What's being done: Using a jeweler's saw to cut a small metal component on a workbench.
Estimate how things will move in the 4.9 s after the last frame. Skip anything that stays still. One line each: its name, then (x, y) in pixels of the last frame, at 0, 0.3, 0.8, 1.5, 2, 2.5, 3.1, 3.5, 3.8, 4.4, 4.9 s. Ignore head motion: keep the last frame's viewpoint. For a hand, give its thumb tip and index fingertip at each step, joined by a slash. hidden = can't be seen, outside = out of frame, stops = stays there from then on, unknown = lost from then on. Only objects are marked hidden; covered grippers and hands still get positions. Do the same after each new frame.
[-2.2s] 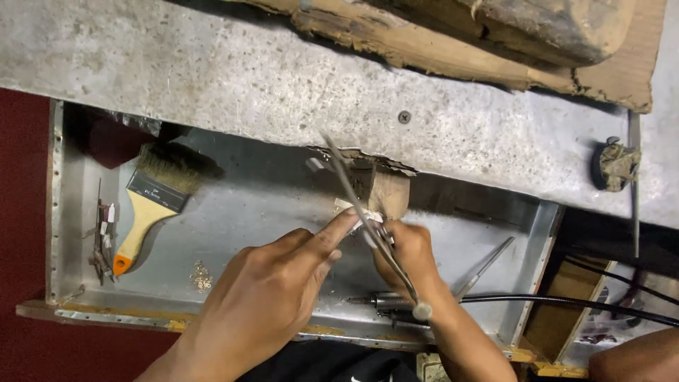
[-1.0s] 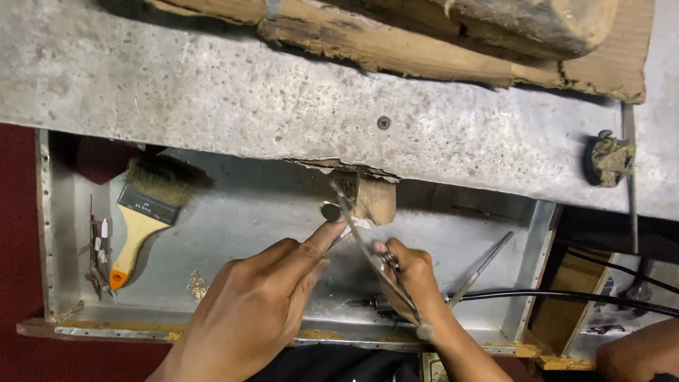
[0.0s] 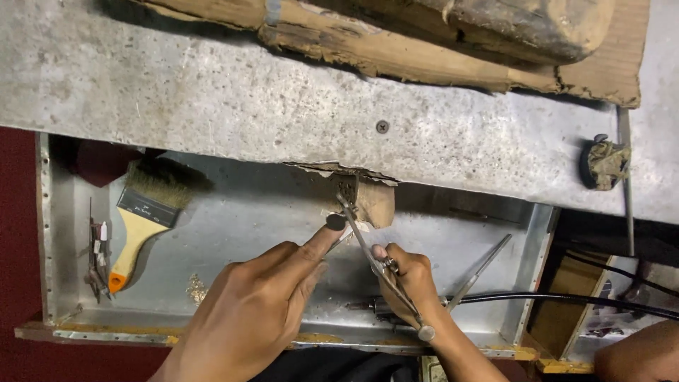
jeweler's saw: (382, 272) (345, 251) (358, 247) (482, 271) (448, 253) (417, 256) (429, 247) (524, 207) (452, 230) (382, 260) (388, 273)
red-handled pliers: (334, 245) (332, 242) (331, 246) (331, 276) (310, 285) (291, 272) (316, 282) (276, 282) (241, 277) (230, 216) (314, 251)
small metal strip: (361, 227) (354, 224) (357, 226) (359, 246) (361, 258) (322, 281) (344, 288) (375, 239) (363, 267) (357, 290) hidden
left hand: (311, 281)/(334, 225) (313, 281)/(336, 222) (309, 278)/(336, 222) (323, 298)/(329, 249) (322, 300)/(320, 253) (305, 286)/(299, 251) (332, 288)/(331, 256) (278, 303)/(271, 283) (248, 288)/(239, 275) (233, 229)/(228, 216) (311, 265)/(314, 253)
right hand: (378, 255)/(390, 273) (356, 233)/(382, 248) (364, 239)/(373, 241) (386, 256)/(390, 264) (377, 270)/(371, 265) (374, 262)/(371, 273) (354, 284)/(353, 288) (391, 244)/(386, 243) (378, 261)/(374, 266) (370, 290)/(372, 294) (381, 286)/(386, 291)

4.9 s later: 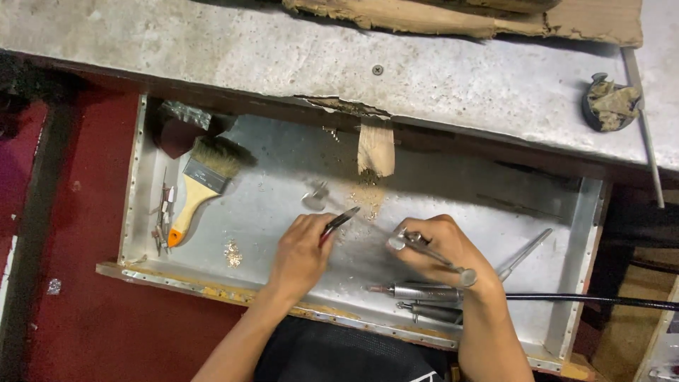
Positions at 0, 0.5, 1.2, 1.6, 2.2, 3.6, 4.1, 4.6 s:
jeweler's saw: (401, 239) (512, 203) (514, 187) (504, 194) (466, 231) (564, 217) (567, 223) (562, 265)
red-handled pliers: (336, 224) (365, 216) (370, 211) (343, 210) (360, 210) (356, 231) (355, 226) (355, 226)
left hand: (333, 237)/(336, 225) (349, 227)/(352, 217) (349, 221)/(355, 213) (356, 226)/(357, 211) (371, 229)/(376, 218) (374, 240)/(375, 226) (372, 236)/(375, 221) (360, 237)/(372, 203)
right hand: (394, 251)/(399, 256) (407, 224)/(407, 232) (407, 216)/(407, 228) (392, 223)/(394, 220) (375, 239)/(372, 224) (387, 241)/(387, 235) (384, 245)/(386, 237) (391, 232)/(395, 227)

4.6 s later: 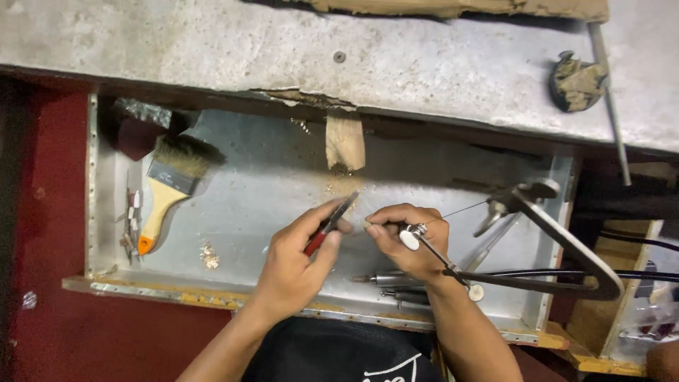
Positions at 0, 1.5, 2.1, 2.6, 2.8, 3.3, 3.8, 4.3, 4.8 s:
jeweler's saw: (536, 249) (672, 142) (645, 127) (627, 197) (568, 235) (575, 212) (417, 209) (380, 230) (373, 225)
red-handled pliers: (330, 224) (310, 226) (304, 225) (337, 239) (334, 245) (330, 222) hidden hidden hidden
small metal strip: (367, 224) hidden hidden (355, 229) (355, 231) (350, 210) (335, 169) hidden hidden
left hand: (336, 235)/(347, 198) (297, 248)/(314, 204) (290, 245)/(307, 204) (320, 270)/(339, 219) (318, 275)/(338, 220) (308, 253)/(334, 199) (306, 224)/(323, 165) (304, 228)/(327, 166) (305, 229)/(330, 169)
right hand: (369, 226)/(373, 221) (532, 184)/(501, 178) (538, 179)/(500, 179) (401, 236)/(405, 222) (361, 237)/(368, 227) (357, 216)/(365, 207) (369, 221)/(360, 211) (376, 236)/(367, 224) (367, 232)/(360, 220)

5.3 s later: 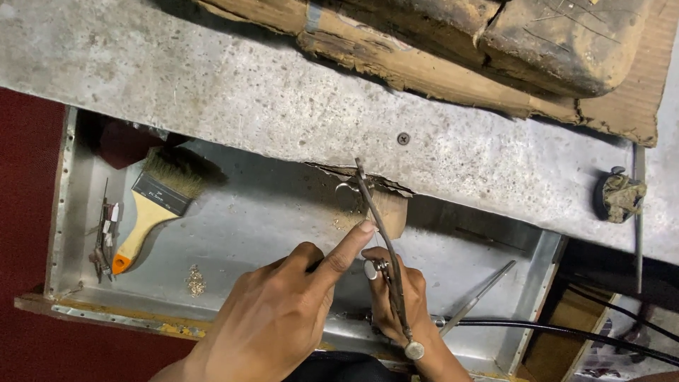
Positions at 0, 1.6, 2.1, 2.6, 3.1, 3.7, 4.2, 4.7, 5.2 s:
jeweler's saw: (388, 260) (401, 243) (397, 249) (390, 265) (393, 275) (399, 255) (397, 237) (394, 248) (389, 256)
right hand: (379, 272)/(369, 258) (376, 251)/(384, 267) (397, 262)/(392, 252) (375, 259)/(373, 261) (379, 270)/(373, 264) (375, 247)/(375, 241) (373, 246)/(375, 246) (383, 243)/(381, 259) (371, 247)/(377, 265)

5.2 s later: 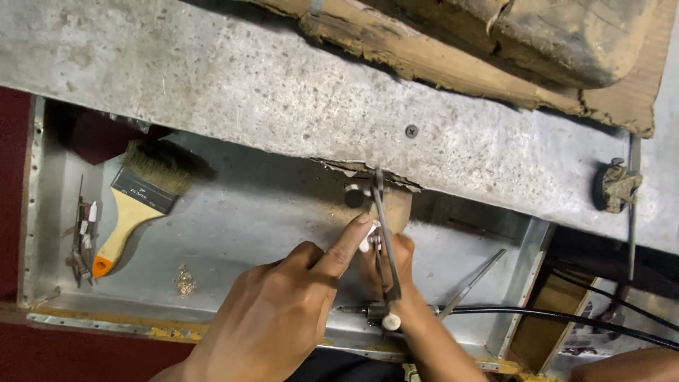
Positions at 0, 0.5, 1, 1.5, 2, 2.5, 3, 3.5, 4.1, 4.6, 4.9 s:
jeweler's saw: (386, 249) (392, 263) (396, 269) (395, 269) (393, 265) (400, 253) (408, 253) (404, 262) (417, 263) (419, 255) (434, 245)
left hand: (326, 287)/(364, 218) (331, 284)/(365, 220) (329, 283)/(367, 222) (328, 281)/(367, 220) (330, 281)/(367, 220) (315, 286)/(369, 216) (312, 282)/(370, 217) (326, 268)/(374, 217) (311, 266)/(367, 219) stops
right hand: (369, 241)/(374, 258) (374, 247)/(369, 249) (374, 255)/(374, 263) (377, 255)/(374, 263) (376, 248)/(373, 256) (379, 234)/(380, 234) (379, 234)/(382, 219) (376, 236)/(371, 244) (372, 239)/(370, 236) (368, 230)/(362, 226) (368, 245)/(381, 269)

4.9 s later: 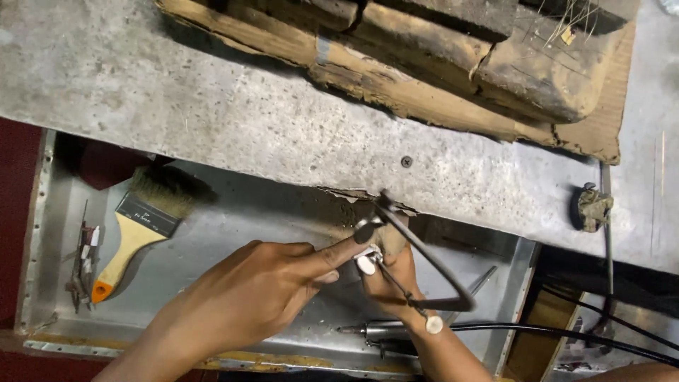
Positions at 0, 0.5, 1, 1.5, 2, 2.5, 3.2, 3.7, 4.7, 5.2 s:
jeweler's saw: (426, 267) (412, 277) (414, 277) (403, 293) (394, 288) (402, 287) (443, 282) (425, 286) (428, 285) (414, 291)
red-handled pliers: hidden hidden hidden (339, 271) (346, 281) (353, 282) hidden hidden hidden hidden
small metal strip: (369, 250) (367, 253) (369, 245) (372, 252) (374, 259) stops
left hand: (317, 291)/(363, 243) (322, 290)/(359, 249) (323, 289)/(361, 249) (312, 299)/(345, 256) (320, 305)/(351, 270) (333, 305)/(364, 263) (329, 309)/(367, 253) (340, 312)/(365, 256) (337, 311)/(366, 262) (331, 312)/(367, 255)
right hand: (364, 269)/(376, 292) (361, 261)/(366, 275) (363, 274)/(375, 293) (372, 267)/(367, 273) (371, 265)/(378, 284) (376, 268)/(367, 270) (368, 253)/(371, 275) (375, 270)/(387, 287) (372, 264)/(373, 276) (375, 254)/(380, 269)

